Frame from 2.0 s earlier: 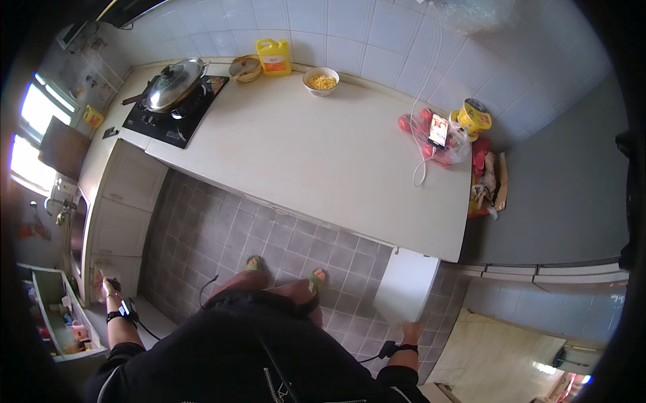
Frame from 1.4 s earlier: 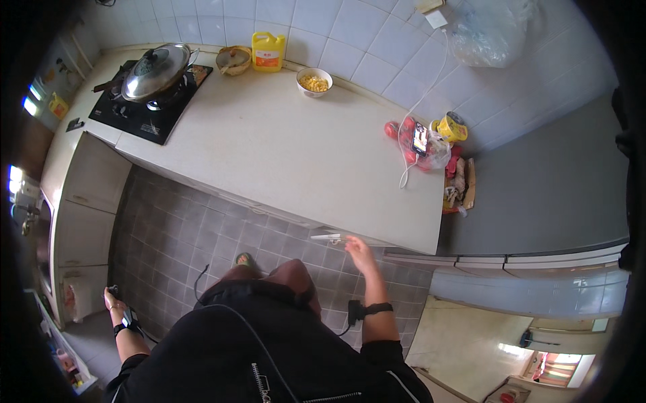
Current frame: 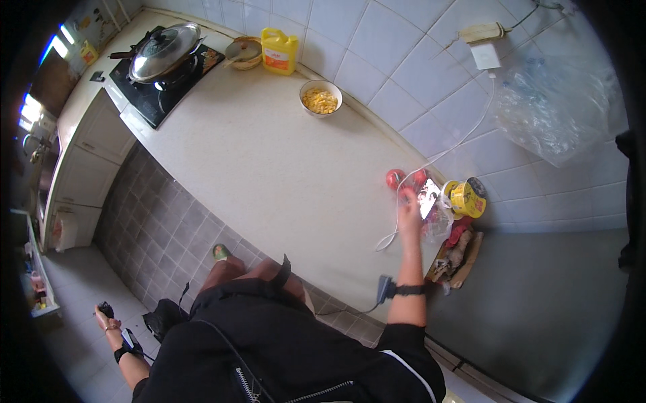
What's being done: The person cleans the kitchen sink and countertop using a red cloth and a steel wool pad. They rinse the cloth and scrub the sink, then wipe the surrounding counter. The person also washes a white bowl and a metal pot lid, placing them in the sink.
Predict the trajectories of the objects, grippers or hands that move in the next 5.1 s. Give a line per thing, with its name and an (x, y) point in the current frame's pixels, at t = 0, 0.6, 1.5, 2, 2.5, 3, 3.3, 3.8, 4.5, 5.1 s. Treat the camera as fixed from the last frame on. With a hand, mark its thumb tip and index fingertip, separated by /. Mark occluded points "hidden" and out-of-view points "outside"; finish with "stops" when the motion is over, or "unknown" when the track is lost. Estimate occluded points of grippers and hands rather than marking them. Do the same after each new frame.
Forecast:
steel wool pad: (105, 310) (92, 293) (63, 206) (55, 163) (56, 153) (59, 161) (59, 160) (47, 210) (53, 183) (45, 222)
left hand: (89, 300)/(99, 303) (82, 289)/(85, 289) (60, 202)/(62, 207) (53, 158)/(57, 164) (48, 192)/(50, 197) (47, 221)/(44, 233) (44, 227)/(43, 238) (44, 225)/(41, 233) (43, 224)/(41, 230) (42, 225)/(38, 228)
right hand: (401, 207)/(405, 191) (240, 209)/(236, 194) (96, 168)/(92, 164) (56, 165)/(52, 158) (58, 155)/(55, 153) (61, 156)/(57, 161) (61, 157)/(58, 161) (48, 204)/(47, 207) (54, 180)/(52, 184) (45, 219)/(44, 221)

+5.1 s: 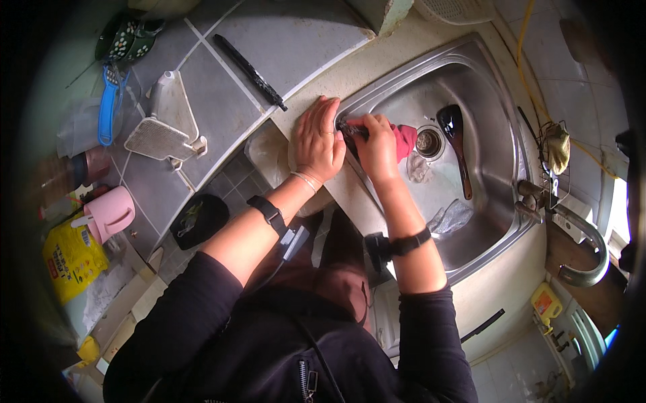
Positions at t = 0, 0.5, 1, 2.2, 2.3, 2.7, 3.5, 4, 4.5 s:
steel wool pad: (349, 131) (418, 80) (431, 66) hidden hidden (318, 197) (395, 254) (343, 202) (518, 226)
left hand: (339, 133)/(336, 99) (343, 133)/(340, 98) (338, 132)/(336, 95) (250, 162)/(234, 139) (249, 163)/(235, 140) (288, 135)/(274, 105) (355, 131)/(351, 95) (347, 125)/(344, 94) (346, 129)/(351, 100)
right hand: (357, 135)/(356, 123) (413, 81)/(415, 76) (424, 71)/(428, 63) (275, 112)/(268, 104) (281, 90)/(277, 83) (319, 210)/(312, 190) (393, 260)/(403, 252) (349, 212)/(351, 199) (511, 228)/(535, 219)

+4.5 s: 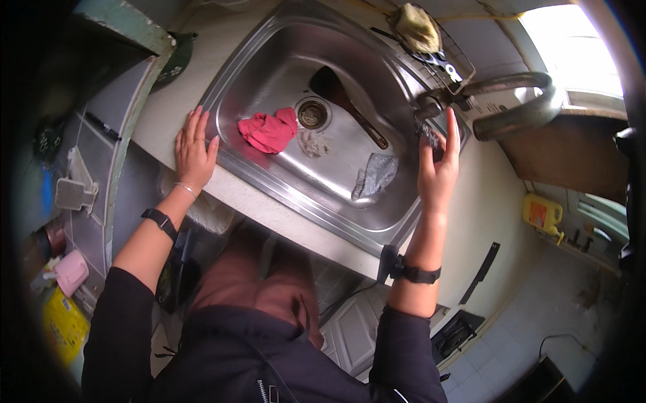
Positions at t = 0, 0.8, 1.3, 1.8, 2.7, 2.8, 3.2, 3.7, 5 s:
steel wool pad: (430, 137) (350, 164) (348, 160) (409, 205) (398, 221) (396, 223) (350, 224) hidden hidden
right hand: (424, 144)/(447, 118) (364, 154)/(348, 147) (359, 144)/(344, 143) (403, 213)/(413, 193) (402, 225)/(404, 219) (397, 232)/(400, 226) (359, 230)/(352, 218) (220, 141)/(216, 133) (219, 336)/(170, 329)

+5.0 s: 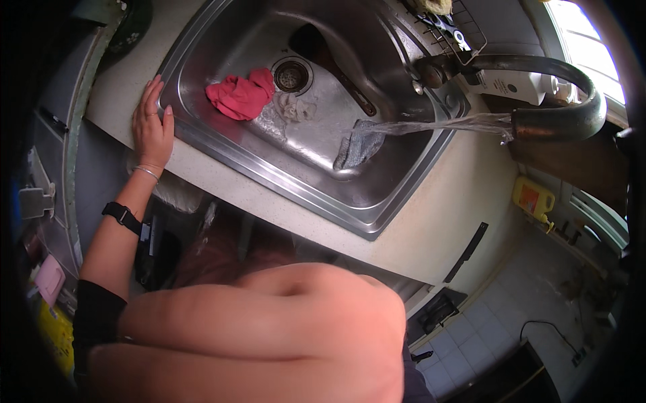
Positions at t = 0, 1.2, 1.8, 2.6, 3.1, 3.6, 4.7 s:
steel wool pad: hidden (422, 138) (443, 89) (435, 111) (421, 109) (334, 125) (456, 107)
right hand: (188, 366)/(134, 370) (406, 134)/(417, 118) (435, 78)/(440, 87) (444, 95)/(432, 88) (427, 97)/(419, 94) (339, 118)/(336, 101) (453, 101)/(459, 94)

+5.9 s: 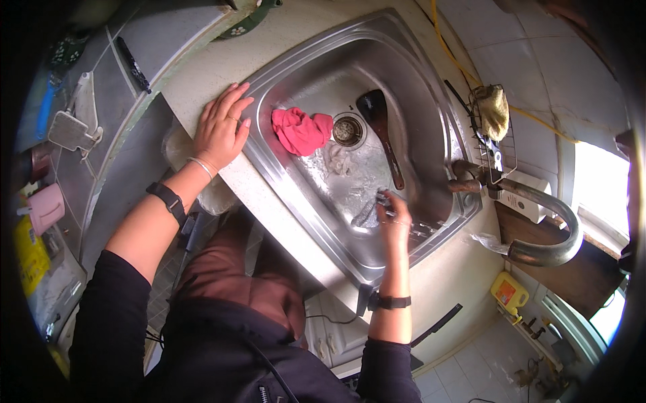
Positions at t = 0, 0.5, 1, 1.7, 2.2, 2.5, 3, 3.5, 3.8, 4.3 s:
red cloth: (302, 131) (300, 129) (332, 176) (383, 232) (385, 239) (382, 238) (385, 250) (385, 235) (379, 228) (354, 215)
left hand: (243, 118)/(250, 98) (246, 121)/(252, 99) (249, 123)/(253, 95) (376, 191)/(378, 191) (379, 203)/(377, 210) (381, 204)/(380, 214) (376, 261)/(376, 249) (383, 235)/(373, 220) (370, 229)/(369, 212) (341, 233)/(349, 193)
right hand: (374, 208)/(384, 191) (298, 159)/(310, 124) (331, 195)/(335, 181) (347, 240)/(410, 224) (409, 224)/(391, 226) (405, 213)/(389, 225) (398, 218)/(388, 222) (413, 208)/(397, 216) (414, 204)/(398, 216) (376, 209)/(371, 192)

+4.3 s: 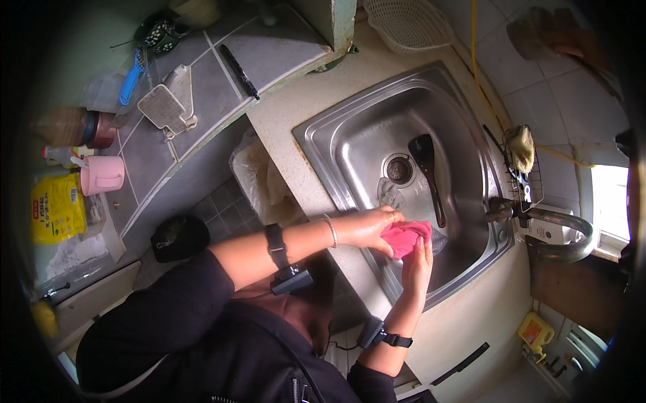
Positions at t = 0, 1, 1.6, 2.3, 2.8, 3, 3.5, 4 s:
red cloth: (406, 238) (299, 161) (298, 154) (359, 249) (421, 314) (468, 282) (512, 304) (438, 305)
left hand: (391, 256)/(401, 222) (325, 170)/(315, 126) (320, 176)/(307, 139) (342, 204)/(353, 175) (356, 199)/(367, 175) (355, 200)/(364, 178) (349, 195)/(360, 177) (354, 186)/(361, 170)
right hand: (422, 238)/(419, 224) (329, 206)/(341, 186) (365, 250)/(373, 239) (345, 261)/(360, 249) (402, 312)/(413, 314) (452, 281)/(475, 277) (509, 299)/(516, 301) (418, 311)/(437, 306)

